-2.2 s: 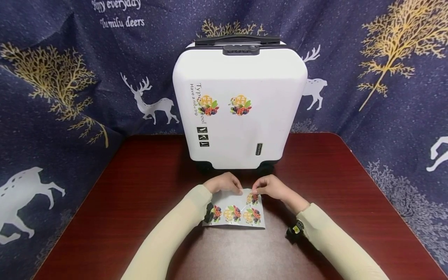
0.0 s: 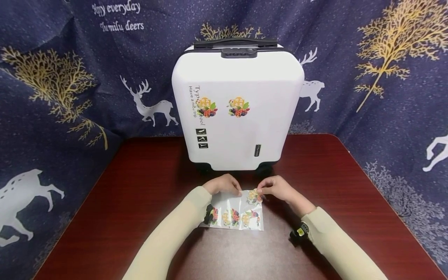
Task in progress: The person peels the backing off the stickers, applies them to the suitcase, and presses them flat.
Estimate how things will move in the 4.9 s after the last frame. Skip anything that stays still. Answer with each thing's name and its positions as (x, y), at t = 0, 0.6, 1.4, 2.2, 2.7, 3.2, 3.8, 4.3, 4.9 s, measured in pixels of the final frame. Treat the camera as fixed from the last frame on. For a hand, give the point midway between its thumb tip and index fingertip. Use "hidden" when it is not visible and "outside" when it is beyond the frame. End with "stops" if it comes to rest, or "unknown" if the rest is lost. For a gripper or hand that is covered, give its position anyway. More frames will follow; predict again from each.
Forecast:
colorful fruit sticker: (255, 197) (256, 190) (257, 182) (260, 167) (263, 154) (265, 144) (265, 134) (268, 125) (271, 117)
right hand: (257, 192) (259, 186) (261, 179) (265, 164) (271, 151) (272, 142) (275, 132) (278, 123) (283, 115)

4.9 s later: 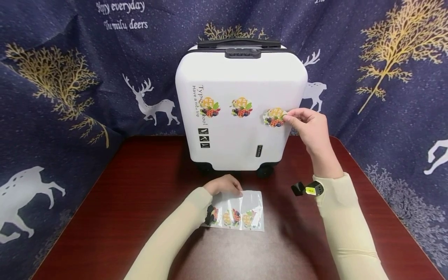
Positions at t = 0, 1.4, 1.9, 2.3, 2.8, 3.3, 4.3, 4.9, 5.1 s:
colorful fruit sticker: (274, 117) (275, 111) stops
right hand: (286, 116) (286, 109) (286, 108) (286, 107) stops

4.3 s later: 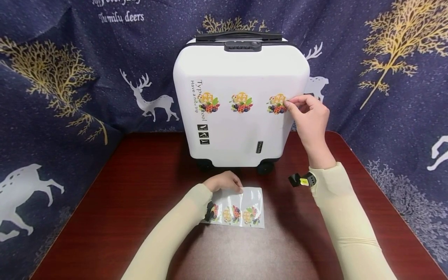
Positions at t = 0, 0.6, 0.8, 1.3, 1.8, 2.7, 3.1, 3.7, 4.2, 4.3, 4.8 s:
white sticker backing sheet: (234, 206) (234, 206) (234, 206) (234, 206) (234, 206) (234, 205) (235, 204) (240, 195) (251, 172) (252, 171) (255, 166)
left hand: (241, 192) (242, 192) (242, 192) (241, 192) (242, 191) (242, 191) (242, 190) (241, 177) (238, 161) (238, 159) (240, 157)
right hand: (289, 101) (289, 101) (290, 101) (289, 105) (290, 121) (277, 156) (276, 166) (282, 171) (282, 171) (276, 174) (269, 179)

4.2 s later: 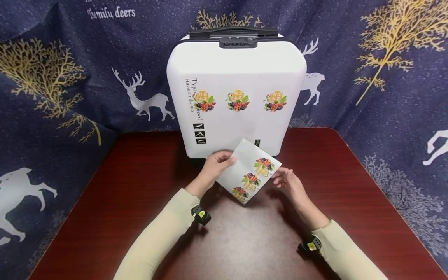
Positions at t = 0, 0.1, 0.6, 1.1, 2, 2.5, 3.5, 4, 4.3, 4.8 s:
white sticker backing sheet: (249, 171) (250, 170) (252, 164) (251, 161) (245, 175) (245, 172) (240, 187) (236, 195) (235, 195) (233, 195)
left hand: (235, 160) (235, 158) (237, 156) (235, 167) (226, 163) (222, 163) (213, 179) (207, 189) (205, 190) (204, 190)
right hand: (280, 170) (274, 172) (266, 178) (273, 167) (265, 168) (267, 169) (265, 175) (257, 181) (254, 181) (252, 182)

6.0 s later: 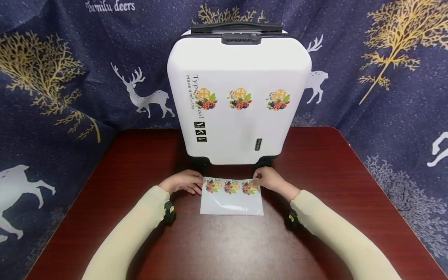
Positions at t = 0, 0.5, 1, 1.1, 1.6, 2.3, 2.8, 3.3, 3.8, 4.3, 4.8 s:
right hand: (251, 183) (257, 182) (241, 181) (237, 182) (222, 183) (210, 182) (208, 182) stops

